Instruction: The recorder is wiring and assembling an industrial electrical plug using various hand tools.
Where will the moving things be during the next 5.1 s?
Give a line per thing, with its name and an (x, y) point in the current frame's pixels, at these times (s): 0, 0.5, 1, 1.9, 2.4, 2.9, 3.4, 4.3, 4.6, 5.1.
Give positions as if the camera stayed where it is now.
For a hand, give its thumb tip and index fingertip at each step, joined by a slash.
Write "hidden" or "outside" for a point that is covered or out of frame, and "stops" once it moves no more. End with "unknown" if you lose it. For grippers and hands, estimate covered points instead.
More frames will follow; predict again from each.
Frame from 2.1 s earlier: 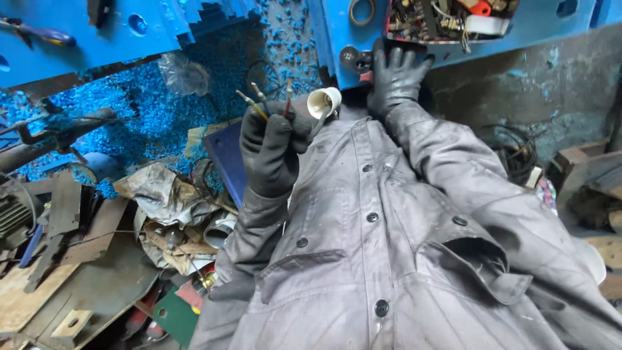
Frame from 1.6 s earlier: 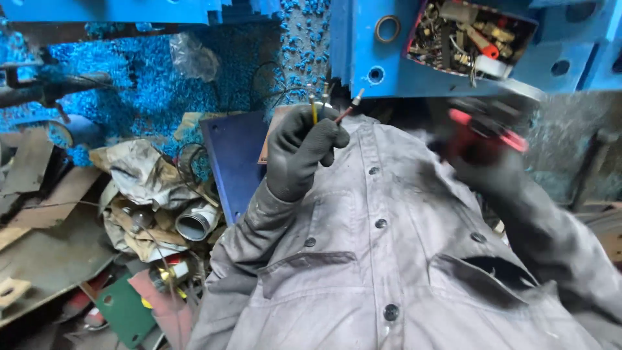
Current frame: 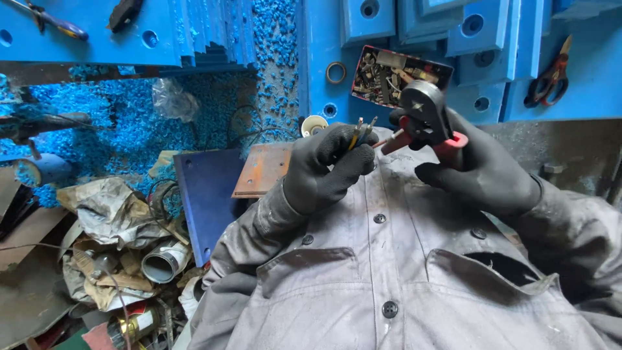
grey cable with coloured wire ends: (356, 144) (349, 145) (352, 146) (362, 145) (355, 127) (344, 107) (335, 116) (474, 107) (496, 102) (486, 107)
white plug housing: (314, 126) (320, 125) (325, 124) (340, 124) (335, 119) (333, 105) (331, 91) (492, 80) (518, 74) (486, 81)
red-handled crimping tool: (426, 124) (419, 139) (412, 146) (402, 158) (389, 146) (385, 119) (512, 113) (485, 97) (459, 89) (448, 91)
red and black scissors: (553, 78) (553, 78) (553, 78) (553, 78) (553, 78) (553, 78) (553, 78) (553, 78) (553, 78) (586, 55)
left hand: (365, 154)/(370, 138) (377, 151)/(387, 116) (382, 144)/(383, 135) (391, 145)/(392, 138) (381, 124)/(384, 125) (352, 101)/(359, 96) (349, 124)/(361, 101) (481, 105)/(478, 104) (495, 104)/(497, 100) (501, 102)/(495, 96)
right hand: (427, 176)/(419, 102) (422, 185)/(410, 116) (415, 190)/(408, 123) (403, 186)/(400, 126) (382, 175)/(385, 135) (400, 144)/(385, 91) (490, 116)/(508, 91) (509, 93)/(532, 61) (506, 79)/(507, 59) (603, 48)/(614, 49)

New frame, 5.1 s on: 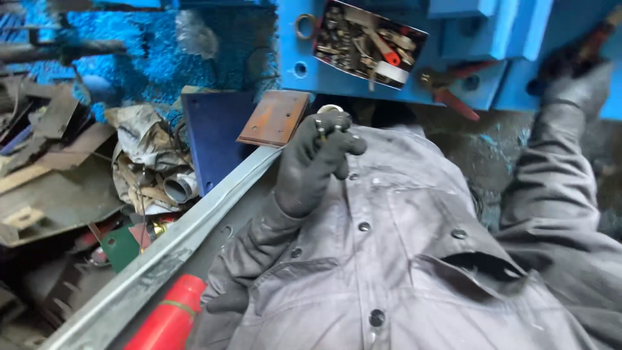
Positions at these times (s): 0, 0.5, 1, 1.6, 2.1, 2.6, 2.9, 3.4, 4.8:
grey cable with coloured wire ends: (328, 136) (225, 159) (172, 158) (120, 164) (113, 159) (120, 160) (118, 160) (112, 161) (121, 169)
white plug housing: (329, 111) (210, 129) (158, 128) (92, 136) (87, 134) (106, 129) (103, 127) (96, 125) (106, 123)
red and black scissors: (583, 51) (553, 56) (388, 112) (286, 133) (291, 122) (260, 171) (264, 175) (267, 176) (276, 173)
left hand: (336, 135)/(343, 125) (243, 161)/(242, 144) (178, 166)/(192, 150) (128, 168)/(135, 152) (116, 163)/(125, 150) (132, 188)/(126, 179) (121, 192)/(136, 178) (118, 195)/(135, 183) (130, 198)/(159, 178)
right hand: (567, 55)/(583, 56) (528, 101)/(543, 80) (298, 197)/(311, 151) (174, 192)/(161, 127) (170, 177)/(158, 120) (176, 193)/(118, 143) (180, 192)/(123, 146) (154, 184)/(125, 152) (173, 177)/(126, 142)

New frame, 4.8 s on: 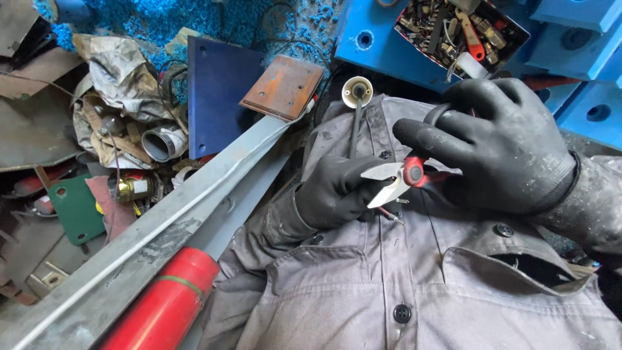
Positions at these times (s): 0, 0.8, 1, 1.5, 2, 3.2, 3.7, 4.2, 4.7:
grey cable with coloured wire ends: (354, 151) (356, 150) (355, 150) (355, 147) (358, 131) (362, 129) (366, 132) (366, 127) (365, 135)
red and black scissors: (416, 172) (417, 176) (417, 178) (465, 162) (459, 162) (422, 174) (423, 180) (493, 155) (422, 172)
left hand: (383, 192)/(398, 170) (386, 206)/(401, 184) (387, 209)/(405, 183) (385, 199)/(400, 185) (374, 177)/(386, 167) (376, 175)/(383, 163) (377, 181)/(393, 173) (376, 180)/(384, 166) (369, 189)/(393, 173)
right hand: (426, 174)/(399, 125) (432, 172)/(401, 129) (434, 168)/(403, 130) (453, 176)/(453, 139) (428, 185)/(428, 123) (431, 161)/(418, 126) (432, 163)/(420, 134) (444, 175)/(462, 110) (427, 159)/(412, 121)

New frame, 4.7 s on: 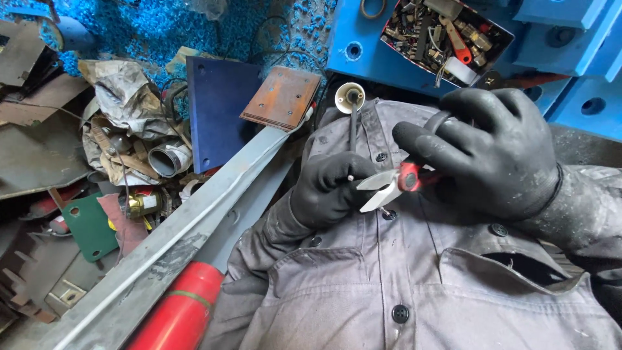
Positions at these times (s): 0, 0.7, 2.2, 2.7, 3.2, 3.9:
grey cable with coloured wire ends: (353, 144) (348, 147) (447, 158) (524, 156) (602, 165) (548, 120)
white plug housing: (350, 97) (349, 96) (462, 109) (544, 113) (585, 116) hidden
red and black scissors: (411, 177) (412, 186) outside outside outside outside
left hand: (359, 197)/(383, 179) (372, 200)/(385, 189) (449, 179)/(453, 177) (528, 165)/(522, 158) (620, 169)/(609, 149) (594, 120)/(589, 98)
right hand: (416, 163)/(398, 128) (422, 166)/(397, 135) outside outside outside outside

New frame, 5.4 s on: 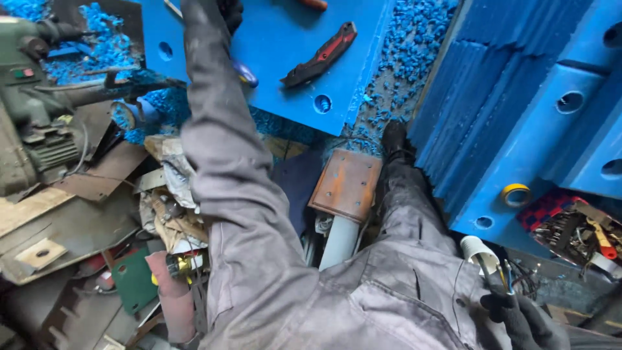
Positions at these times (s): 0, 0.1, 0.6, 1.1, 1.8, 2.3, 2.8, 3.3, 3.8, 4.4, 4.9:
grey cable with coloured wire ends: (501, 284) (503, 276) outside outside outside outside outside outside outside outside outside
white plug housing: (478, 255) (479, 243) (522, 333) outside outside outside outside outside outside outside outside
red industrial plug body: hidden (212, 12) (432, 301) outside outside outside outside outside outside outside outside
right hand: (509, 303)/(498, 294) (511, 303)/(500, 295) outside outside outside outside outside outside outside outside outside

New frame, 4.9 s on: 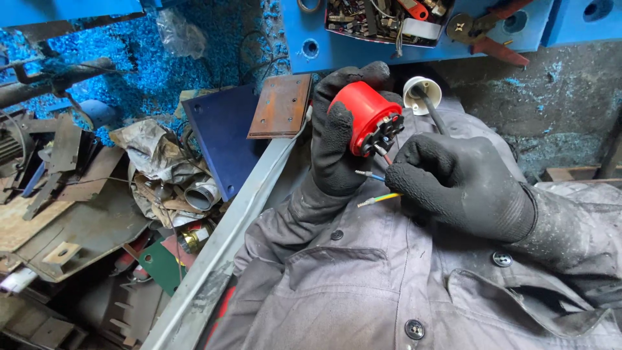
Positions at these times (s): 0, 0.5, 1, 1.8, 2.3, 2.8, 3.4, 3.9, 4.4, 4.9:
grey cable with coloured wire ends: (391, 178) (410, 155) (455, 110) (523, 65) outside outside (609, 128) (468, 157) (438, 153) (437, 156)
white plug housing: (422, 94) (444, 77) (449, 80) (578, 33) outside outside outside (464, 145) (430, 137) (424, 129)
red industrial plug body: (366, 119) (384, 98) (389, 114) (483, 32) outside outside (572, 106) (452, 183) (446, 205) (449, 211)
left hand: (341, 113)/(355, 86) (371, 120)/(361, 68) (407, 156)/(376, 93) (474, 81)/outside outside outside (567, 127)/(595, 85) (457, 196)/(448, 160) (431, 195)/(438, 175) (455, 222)/(446, 180)
right hand: (394, 177)/(405, 180) (417, 152)/(422, 152) (407, 174)/(426, 150) outside outside outside outside (520, 200)/(526, 186) (502, 207)/(505, 194) (497, 214)/(500, 202)

